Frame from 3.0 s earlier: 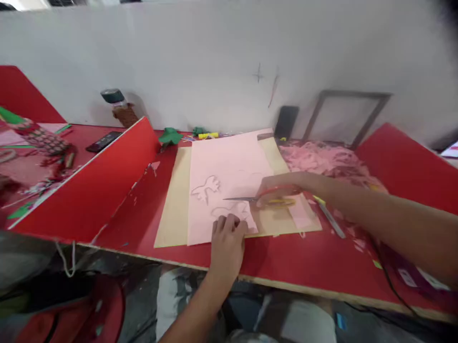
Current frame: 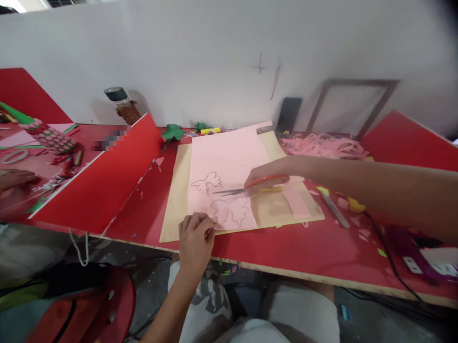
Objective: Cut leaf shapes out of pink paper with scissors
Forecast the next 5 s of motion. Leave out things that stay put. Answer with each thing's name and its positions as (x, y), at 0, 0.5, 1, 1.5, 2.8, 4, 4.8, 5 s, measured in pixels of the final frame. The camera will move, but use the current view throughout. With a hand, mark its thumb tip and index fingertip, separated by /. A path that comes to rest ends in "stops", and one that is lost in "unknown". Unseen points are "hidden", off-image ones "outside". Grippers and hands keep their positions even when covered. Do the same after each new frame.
scissors with red and yellow handles: (252, 188) (243, 184) (240, 185) (238, 189) (238, 272) (228, 261) (228, 257) (228, 257)
left hand: (209, 227)/(216, 228) (207, 228)/(215, 229) (207, 226)/(213, 230) (206, 228)/(212, 229) (208, 227)/(211, 235) (211, 233)/(214, 242) (215, 236)/(214, 240) (215, 236)/(214, 240)
right hand: (248, 198)/(261, 192) (238, 198)/(253, 191) (235, 193)/(246, 190) (239, 201)/(243, 200) (223, 277)/(228, 283) (213, 254)/(216, 265) (212, 235)/(217, 253) (216, 235)/(217, 251)

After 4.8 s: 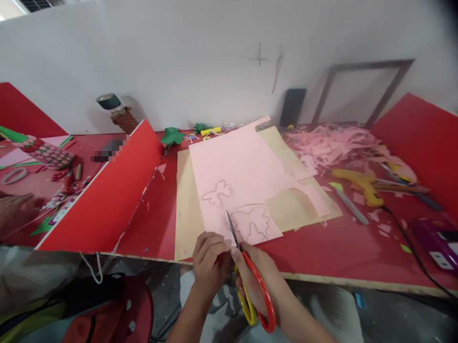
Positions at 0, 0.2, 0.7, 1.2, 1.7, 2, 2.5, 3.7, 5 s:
scissors with red and yellow handles: (246, 267) (246, 267) (247, 266) (255, 267) (276, 261) (300, 221) (289, 195) (297, 204) (286, 210)
large pink paper sheet: (233, 177) (234, 177) (234, 177) (235, 177) (234, 176) (234, 176) (232, 175) (232, 173) (230, 165)
small pink paper piece with leaf outline: hidden hidden hidden hidden (256, 224) (258, 224) (258, 221) (319, 193) (262, 182)
left hand: (230, 246)/(230, 251) (230, 245)/(230, 251) (229, 244)/(229, 249) (227, 242)/(228, 248) (217, 243)/(221, 244) (249, 244)/(253, 220) (236, 227)/(236, 206) (226, 227)/(224, 200) (260, 185)/(247, 181)
right hand: (228, 246)/(233, 263) (231, 245)/(233, 261) (235, 248)/(237, 264) (241, 252)/(243, 269) (261, 256)/(262, 260) (297, 224)/(298, 218) (298, 202)/(294, 193) (342, 207)/(347, 188) (296, 225)/(299, 208)

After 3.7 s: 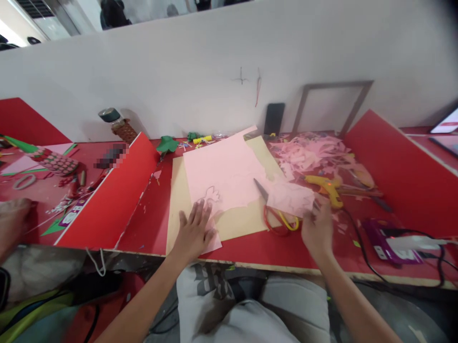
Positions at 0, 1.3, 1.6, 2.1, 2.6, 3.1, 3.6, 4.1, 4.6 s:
scissors with red and yellow handles: (273, 208) (264, 212) (265, 208) (282, 190) stops
small pink paper piece with leaf outline: (290, 198) (240, 190) (245, 182) (254, 188) (253, 185) stops
left hand: (212, 228)/(210, 205) (237, 193)/(229, 189) (242, 186)/(234, 183) (250, 188)/(242, 188) unknown
right hand: (306, 210)/(312, 194) (270, 225)/(274, 211) (274, 222)/(273, 202) (269, 190)/(276, 186) (277, 193)/(282, 186) (275, 188)/(275, 184) stops

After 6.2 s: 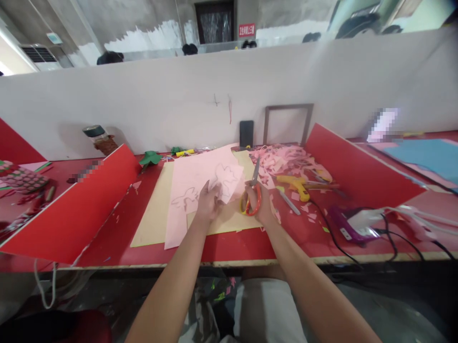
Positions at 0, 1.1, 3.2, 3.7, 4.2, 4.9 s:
scissors with red and yellow handles: (253, 191) (250, 194) hidden hidden (245, 198) (237, 200)
small pink paper piece with leaf outline: (226, 179) (225, 179) (243, 185) (228, 183) (210, 181) (211, 182)
left hand: (224, 184)/(219, 180) (226, 187)/(219, 187) (246, 207)/(241, 193) (233, 193)/(230, 196) (216, 185)/(215, 189) (221, 188)/(221, 191)

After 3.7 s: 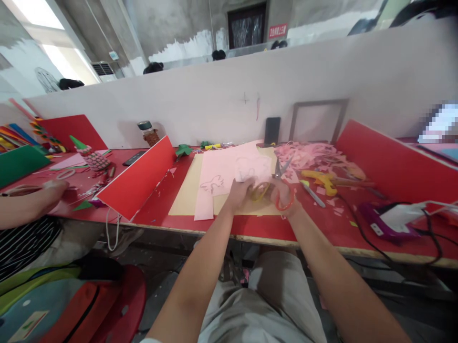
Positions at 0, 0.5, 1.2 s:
small pink paper piece with leaf outline: (252, 169) (236, 166) (237, 167)
left hand: (256, 178)/(253, 181) (241, 170)/(240, 174) (246, 171)/(245, 176)

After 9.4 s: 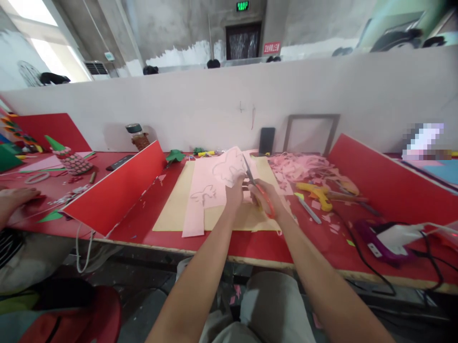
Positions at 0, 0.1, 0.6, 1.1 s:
left hand: (247, 171)/(248, 175) (247, 173)/(247, 178) (240, 179)/(242, 187) (244, 178)/(243, 189)
right hand: (247, 182)/(250, 189) (250, 181)/(251, 190) (251, 196)/(249, 191) (247, 197)/(244, 194)

